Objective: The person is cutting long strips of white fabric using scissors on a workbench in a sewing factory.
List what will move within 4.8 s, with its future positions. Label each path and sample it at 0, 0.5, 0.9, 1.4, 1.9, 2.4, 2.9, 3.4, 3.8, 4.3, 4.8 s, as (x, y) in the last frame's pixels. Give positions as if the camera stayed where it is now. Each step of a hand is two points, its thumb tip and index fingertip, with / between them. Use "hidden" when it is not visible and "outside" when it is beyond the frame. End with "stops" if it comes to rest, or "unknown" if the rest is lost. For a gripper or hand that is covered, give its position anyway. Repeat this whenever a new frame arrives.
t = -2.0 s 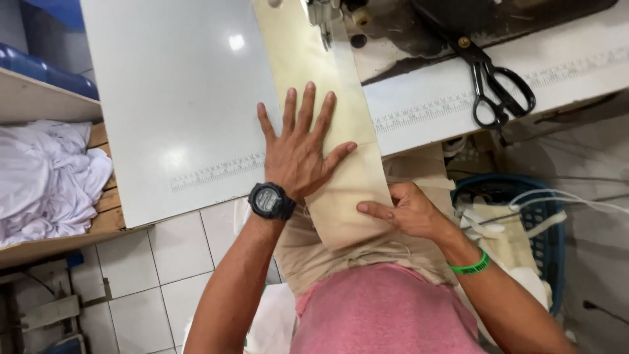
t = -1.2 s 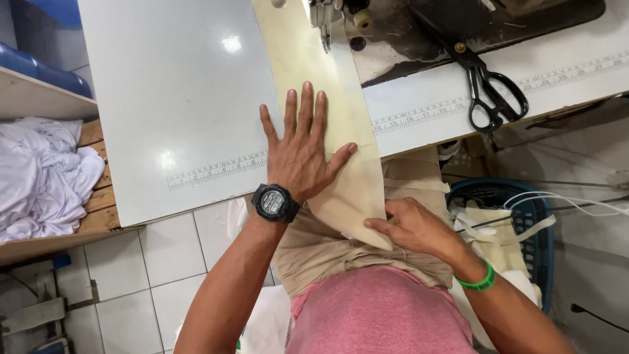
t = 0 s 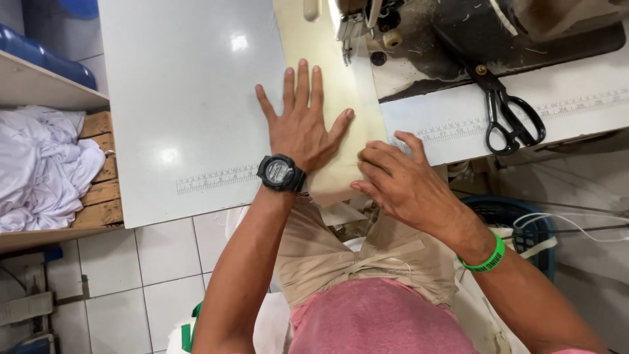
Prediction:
long cream fabric strip: (339, 93) (333, 112) (332, 111) (345, 98) (347, 93) (345, 87) (340, 99) (334, 97) (344, 90) (347, 87) (341, 83)
left hand: (350, 110)/(316, 66) (310, 106)/(275, 69) (327, 148)/(298, 100) (351, 125)/(325, 78) (358, 127)/(341, 82) (357, 109)/(338, 66) (353, 82)/(332, 38) (331, 50)/(319, 5) (348, 127)/(337, 84) (358, 144)/(347, 95) (351, 136)/(338, 88)
right hand: (355, 182)/(359, 166) (354, 180)/(356, 167) (354, 181)/(355, 167) (356, 182)/(356, 166) (355, 181)/(357, 160) (351, 160)/(356, 142) (344, 131)/(352, 113) (341, 116)/(349, 90) (353, 151)/(356, 101) (363, 150)/(364, 123) (356, 140)/(356, 121)

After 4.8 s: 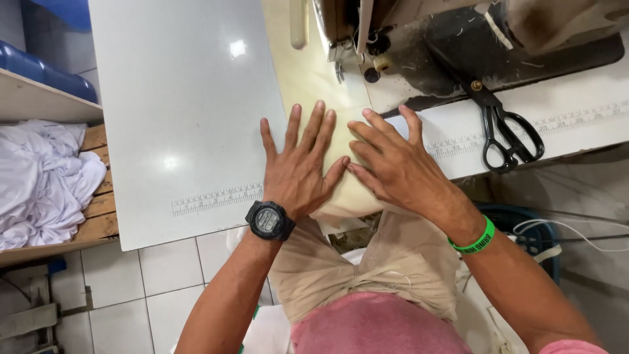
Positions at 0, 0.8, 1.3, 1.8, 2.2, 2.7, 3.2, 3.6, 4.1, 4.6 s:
long cream fabric strip: (334, 106) (339, 104) (334, 95) (339, 107) (338, 108) (341, 140) (342, 161) (342, 167) (343, 166) (349, 164)
left hand: (346, 157)/(332, 110) (344, 158)/(336, 114) (346, 155)/(337, 110) (344, 138)/(335, 95) (342, 124)/(334, 81) (325, 161)/(306, 122) (340, 242)/(340, 245) (340, 254)/(342, 257) (327, 217)/(323, 202) (359, 153)/(335, 101)
right hand: (351, 162)/(351, 143) (348, 173)/(349, 143) (348, 173)/(351, 139) (346, 157)/(351, 124) (347, 144)/(351, 109) (410, 241)/(402, 215) (374, 222)/(379, 229) (392, 249)/(402, 275) (365, 238)/(367, 240) (362, 260)/(350, 241)

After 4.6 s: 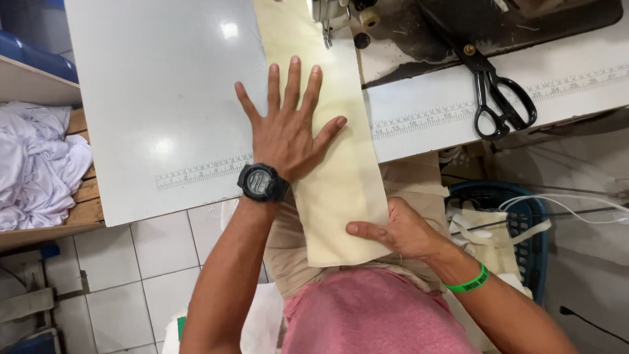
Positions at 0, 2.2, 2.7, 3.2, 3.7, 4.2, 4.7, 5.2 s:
long cream fabric strip: (334, 133) (335, 76) (328, 92) (323, 87) (324, 79) (322, 84) (324, 125) (325, 140)
left hand: (344, 120)/(319, 66) (337, 76)/(328, 49) (336, 80)/(327, 59) (333, 79)/(309, 38) (336, 85)/(317, 38) (329, 87)/(310, 43) (322, 210)/(315, 226) (321, 231)/(300, 247)

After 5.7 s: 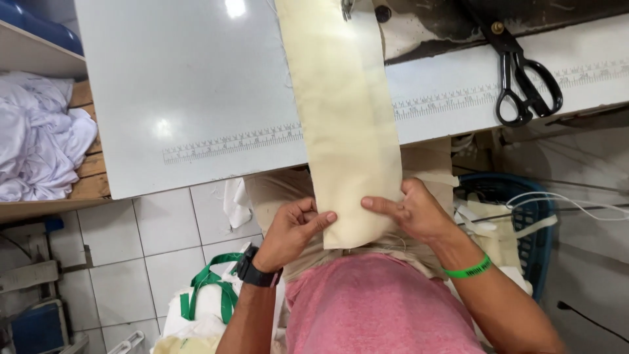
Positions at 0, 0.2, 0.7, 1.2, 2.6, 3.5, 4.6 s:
long cream fabric strip: (344, 120) (346, 123) (349, 113) (355, 102) (344, 114) (349, 98) (353, 103)
left hand: (344, 207)/(336, 218) (343, 210)/(337, 219) (362, 133)/(332, 91) (375, 114)/(336, 56) (326, 212)/(324, 218) (362, 117)/(323, 61) (348, 45)/(329, 5)
right hand: (349, 198)/(353, 195) (364, 204)/(369, 203) (366, 207)/(366, 203) (366, 211)/(364, 198) (380, 177)/(387, 185) (369, 175)/(367, 174) (370, 177)/(367, 170)

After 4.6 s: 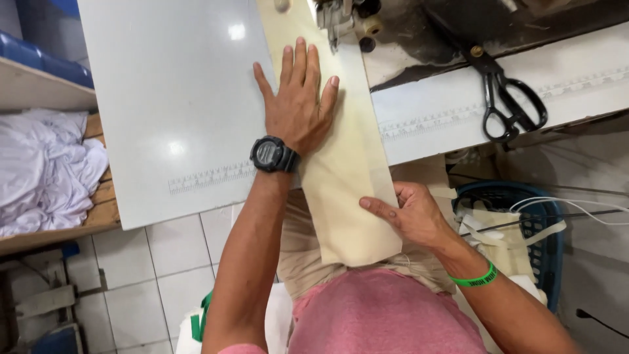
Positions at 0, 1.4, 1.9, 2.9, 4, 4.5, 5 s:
long cream fabric strip: (342, 133) (333, 106) (328, 95) (334, 80) (335, 86) (335, 82) (332, 107)
left hand: (333, 80)/(313, 45) (352, 139)/(318, 91) (338, 133)/(313, 88) (346, 88)/(322, 47) (352, 87)/(323, 40) (351, 84)/(322, 36) (347, 59)/(317, 28)
right hand: (362, 202)/(359, 194) (358, 160)/(360, 132) (345, 157)/(346, 136) (340, 156)/(348, 140) (342, 157)/(348, 138) (344, 148)/(347, 129) (342, 132)/(344, 110)

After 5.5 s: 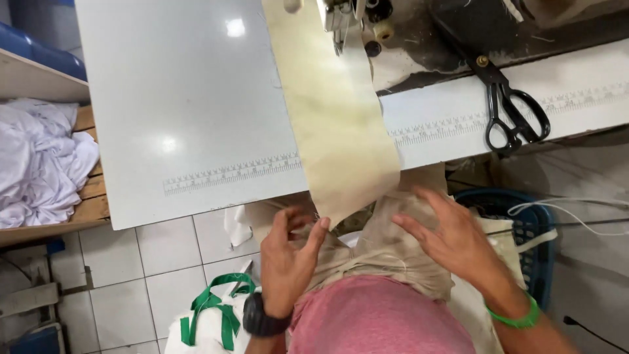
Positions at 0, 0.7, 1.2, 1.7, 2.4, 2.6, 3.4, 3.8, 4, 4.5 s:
long cream fabric strip: (336, 110) (335, 128) (336, 116) (343, 116) (353, 119) (353, 118) (340, 110) (338, 109) (335, 110) (334, 114)
left hand: (326, 221)/(303, 209) (331, 228)/(326, 238) (353, 122)/(317, 69) (356, 132)/(337, 81) (376, 155)/(345, 89) (374, 158)/(345, 91) (351, 144)/(327, 94) (349, 141)/(324, 93) (346, 128)/(306, 87) (318, 127)/(297, 89)
right hand: (398, 222)/(414, 189) (363, 211)/(365, 208) (366, 216)/(362, 207) (369, 215)/(400, 227) (371, 214)/(370, 217) (391, 211)/(398, 202) (354, 158)/(351, 135) (353, 161)/(349, 137) (353, 161)/(348, 138) (353, 159)/(351, 142)

